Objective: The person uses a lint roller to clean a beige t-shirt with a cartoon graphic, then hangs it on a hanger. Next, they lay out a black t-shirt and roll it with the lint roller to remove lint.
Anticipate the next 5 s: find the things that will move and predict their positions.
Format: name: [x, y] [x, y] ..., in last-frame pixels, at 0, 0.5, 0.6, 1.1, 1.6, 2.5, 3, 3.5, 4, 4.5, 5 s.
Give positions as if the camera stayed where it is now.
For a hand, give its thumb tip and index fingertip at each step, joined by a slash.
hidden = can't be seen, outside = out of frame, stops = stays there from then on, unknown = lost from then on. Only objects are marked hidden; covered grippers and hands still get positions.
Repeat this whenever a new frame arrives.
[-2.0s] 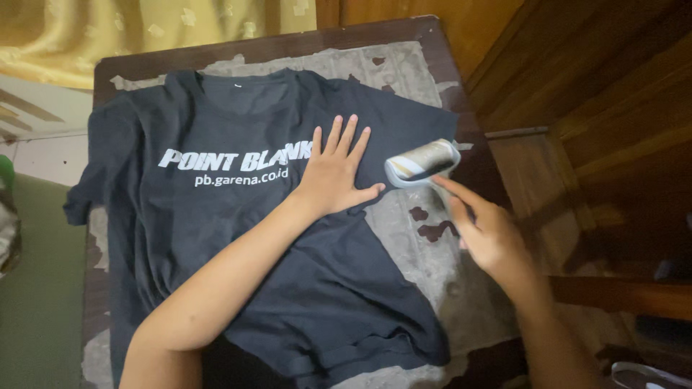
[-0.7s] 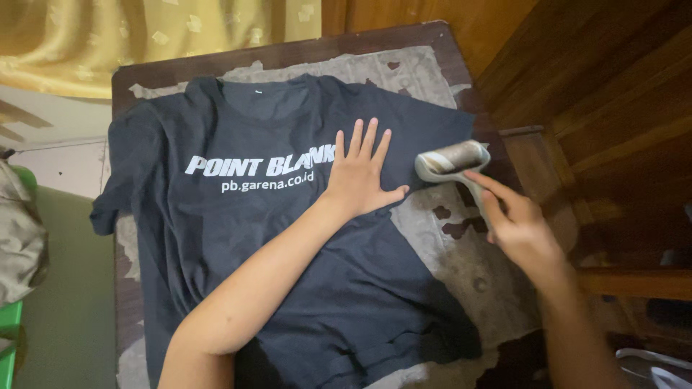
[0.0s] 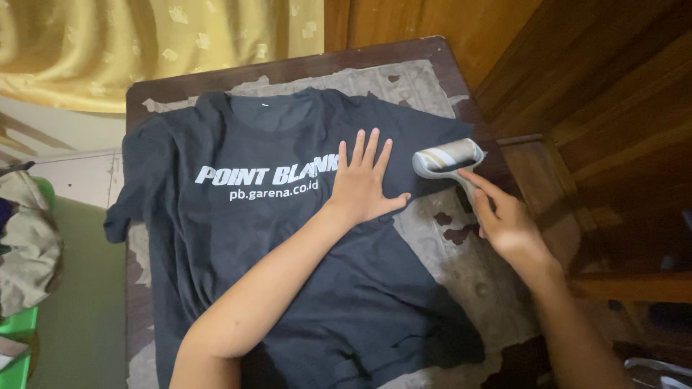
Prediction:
lint roller with pale blue handle: [451, 165] [438, 138] [440, 142] [441, 136] [459, 174] [429, 151] [417, 137] [419, 138] [422, 147] [432, 167] [422, 143]
left hand: [407, 200]/[386, 140] [410, 201]/[383, 141] [412, 199]/[385, 140] [410, 197]/[379, 138] [410, 196]/[378, 136] [396, 170]/[376, 130] [391, 167]/[372, 129] stops
right hand: [475, 194]/[462, 173] [461, 160]/[448, 144] [461, 165]/[448, 148] [462, 155]/[449, 141] [482, 199]/[469, 180] [452, 175]/[439, 156] [435, 163]/[426, 141] [431, 167]/[426, 143] [451, 191]/[440, 148] [463, 199]/[442, 163] [447, 176]/[429, 143]

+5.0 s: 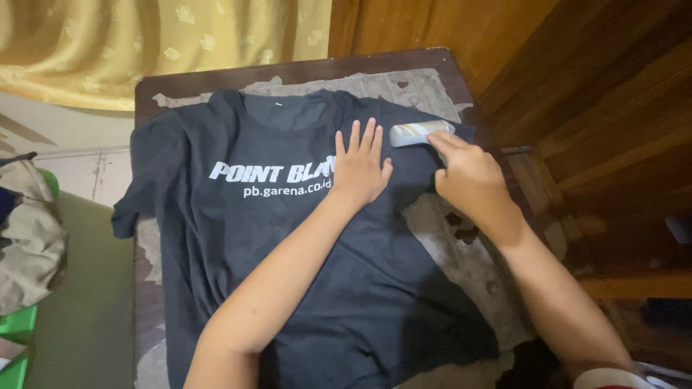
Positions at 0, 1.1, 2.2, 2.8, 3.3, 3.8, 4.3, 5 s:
lint roller with pale blue handle: [424, 136] [438, 170] [431, 155] [441, 156] [441, 147] [444, 153] [452, 176] [456, 172]
left hand: [388, 162]/[377, 126] [389, 163]/[379, 127] [408, 185]/[385, 129] [411, 191]/[386, 126] [398, 171]/[387, 127] [403, 181]/[385, 125] [402, 175]/[386, 125] [402, 172]/[391, 125]
right hand: [447, 169]/[431, 136] [465, 211]/[451, 172] [448, 204]/[440, 160] [462, 208]/[453, 164] [454, 195]/[450, 155] [460, 199]/[453, 161] [473, 226]/[465, 181] [467, 226]/[465, 177]

